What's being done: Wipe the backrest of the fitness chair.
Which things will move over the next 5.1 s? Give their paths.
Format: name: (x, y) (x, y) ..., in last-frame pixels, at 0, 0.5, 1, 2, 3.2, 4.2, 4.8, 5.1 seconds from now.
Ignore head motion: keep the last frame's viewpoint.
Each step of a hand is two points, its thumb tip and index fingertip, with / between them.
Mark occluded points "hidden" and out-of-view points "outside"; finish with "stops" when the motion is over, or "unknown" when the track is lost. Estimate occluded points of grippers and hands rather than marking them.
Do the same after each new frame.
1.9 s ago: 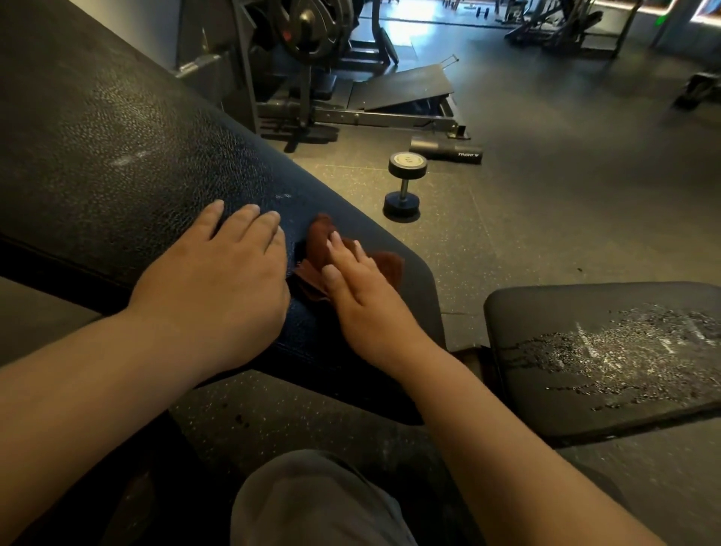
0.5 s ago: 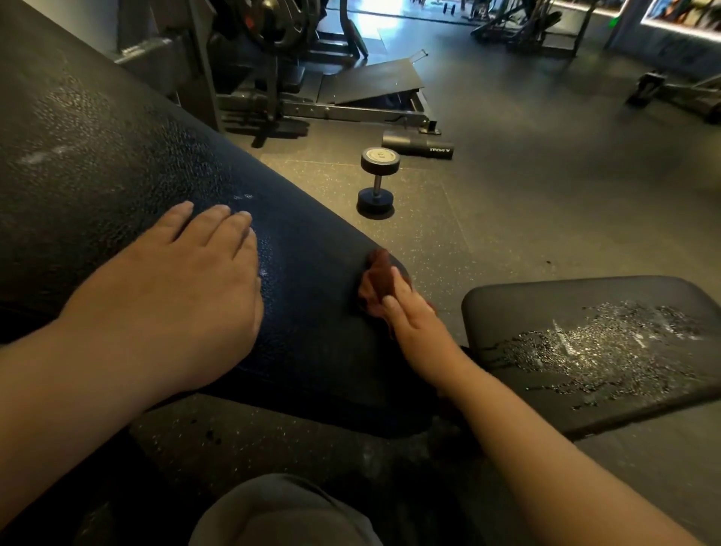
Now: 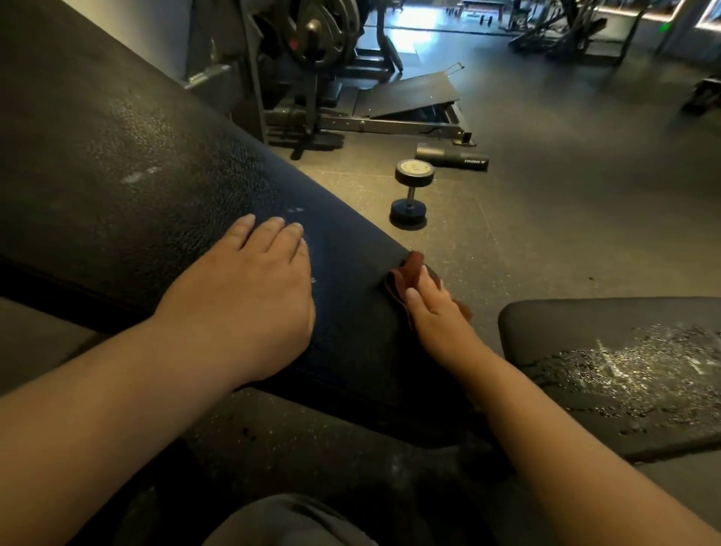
reddish-brown cleaning cloth: (415, 285) (315, 256) (288, 257) (226, 194) (145, 161) (284, 182) (159, 167) (154, 163)
left hand: (313, 274)/(308, 220) (276, 276)/(298, 223) (233, 254)/(233, 214) (139, 200)/(150, 183) (60, 143)/(75, 124) (74, 153)/(82, 128) (85, 134)/(92, 77) (79, 123)/(89, 71)
right hand: (406, 286)/(416, 256) (302, 291)/(299, 234) (300, 275)/(289, 220) (224, 208)/(224, 152) (160, 185)/(137, 123) (274, 196)/(275, 156) (155, 176)/(169, 118) (157, 186)/(125, 128)

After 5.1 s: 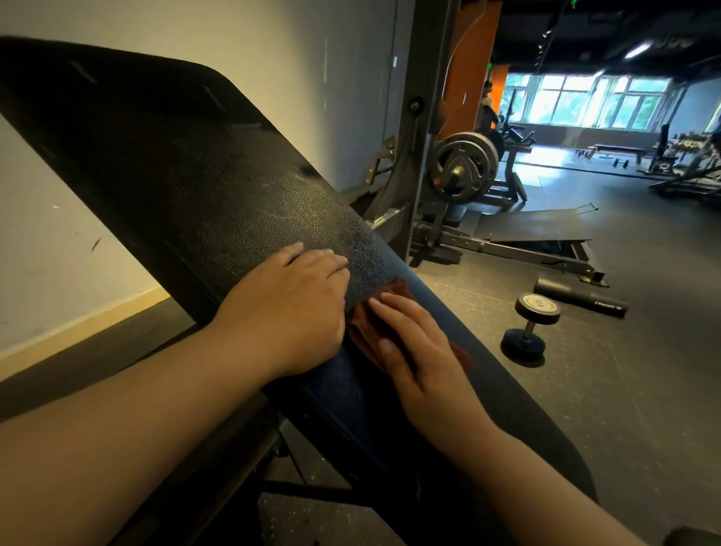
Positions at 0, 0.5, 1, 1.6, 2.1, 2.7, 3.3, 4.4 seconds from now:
reddish-brown cleaning cloth: (383, 324) (379, 335) (385, 350) (373, 331) (375, 286) (302, 253) (270, 141) (205, 77)
left hand: (350, 293)/(357, 255) (342, 288)/(354, 252) (341, 290)/(354, 254) (337, 289)/(353, 259) (330, 289)/(349, 255) (255, 195)/(274, 166) (224, 171)/(239, 135) (121, 96)/(159, 129)
right hand: (381, 341)/(372, 297) (368, 362)/(358, 307) (355, 348)/(356, 299) (379, 346)/(365, 300) (359, 293)/(375, 250) (277, 263)/(272, 210) (263, 143)/(268, 121) (204, 83)/(191, 60)

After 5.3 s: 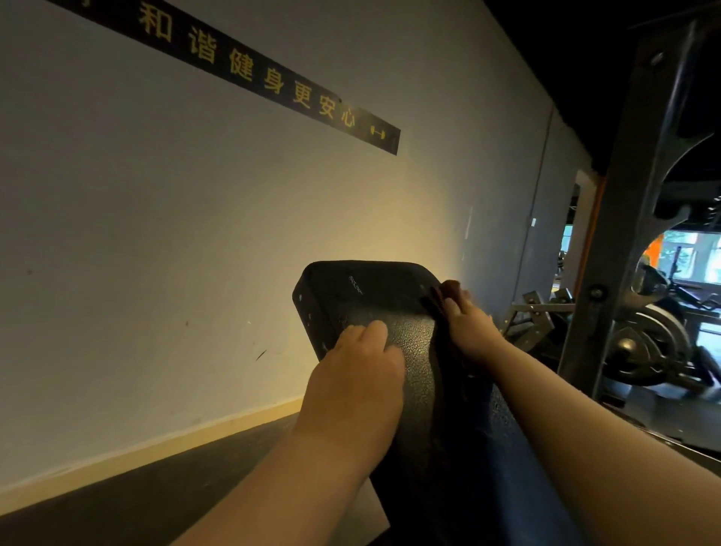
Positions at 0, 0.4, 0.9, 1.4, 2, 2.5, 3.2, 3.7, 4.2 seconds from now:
reddish-brown cleaning cloth: (447, 296) (446, 320) (511, 504) outside outside outside (401, 426) (354, 340) (336, 300)
left hand: (395, 350)/(400, 346) (384, 350)/(386, 352) (377, 374)/(385, 359) (417, 463)/(427, 418) outside outside (400, 430)/(335, 401) (344, 343)/(307, 326) (322, 297)/(293, 283)
right hand: (440, 296)/(438, 286) (440, 327)/(444, 297) (502, 498)/(500, 433) outside outside outside/(461, 511) (475, 476)/(442, 410) (441, 428)/(413, 380) (407, 428)/(395, 378)

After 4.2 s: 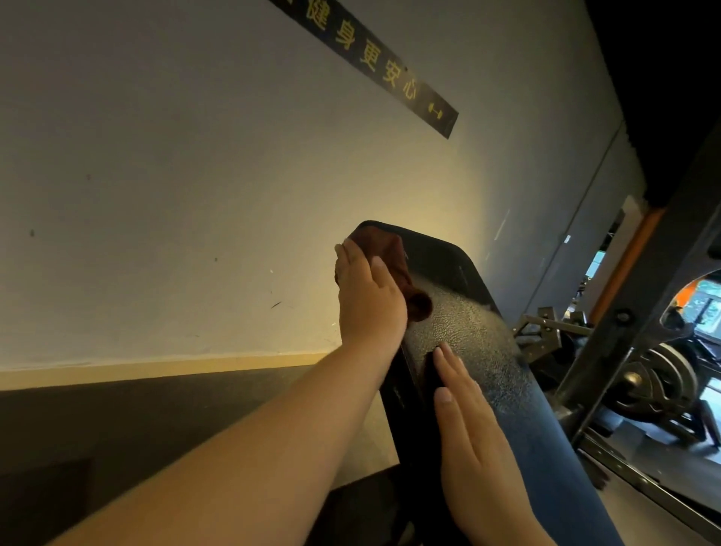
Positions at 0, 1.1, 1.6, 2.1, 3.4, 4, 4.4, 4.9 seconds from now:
reddish-brown cleaning cloth: (385, 259) (393, 284) (388, 293) (401, 322) outside outside outside outside
left hand: (374, 253)/(347, 235) (392, 294)/(374, 268) (386, 305)/(375, 279) (404, 347)/(387, 311) outside outside outside outside
right hand: (437, 381)/(430, 338) (435, 312)/(407, 312) (437, 304)/(413, 281) (434, 311)/(418, 286) outside/(502, 527) outside outside outside

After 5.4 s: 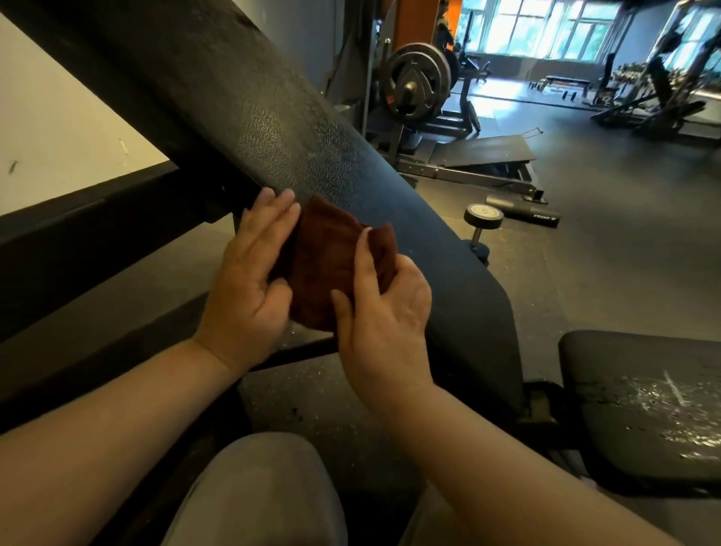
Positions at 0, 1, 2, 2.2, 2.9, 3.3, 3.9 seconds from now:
reddish-brown cleaning cloth: (336, 265) (368, 312) (458, 396) (428, 364) (453, 394) (459, 416) (484, 423)
left hand: (283, 277)/(293, 206) (321, 283)/(348, 237) (399, 323)/(411, 283) (425, 342)/(426, 295) (445, 347)/(438, 305) (497, 342)/(482, 335) (518, 348)/(497, 349)
right hand: (334, 292)/(371, 228) (369, 328)/(385, 266) (481, 409)/(491, 354) (427, 367)/(448, 311) (474, 396)/(476, 334) (467, 390)/(469, 327) (501, 404)/(493, 350)

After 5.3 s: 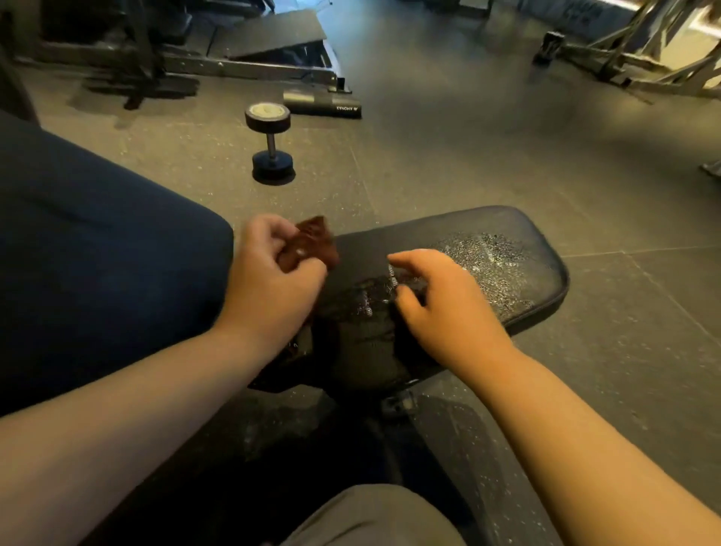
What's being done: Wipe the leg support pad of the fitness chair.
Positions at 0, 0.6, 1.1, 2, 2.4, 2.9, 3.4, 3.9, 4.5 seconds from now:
reddish-brown cleaning cloth: (309, 245) (364, 310) (369, 295) (380, 259) (406, 255) (428, 247) (440, 248) (462, 249) (471, 261)
left hand: (322, 260)/(310, 233) (424, 307)/(368, 272) (403, 295)/(405, 253) (401, 249)/(394, 220) (425, 246)/(421, 215) (465, 234)/(453, 204) (496, 242)/(486, 210) (509, 252)/(512, 223) (518, 278)/(530, 241)
right hand: (401, 286)/(388, 252) (466, 285)/(461, 248) (465, 269)/(468, 234) (488, 255)/(477, 227) (510, 240)/(498, 207) (512, 238)/(501, 207) (520, 241)/(511, 212) (529, 243)/(520, 213) (539, 237)/(541, 206)

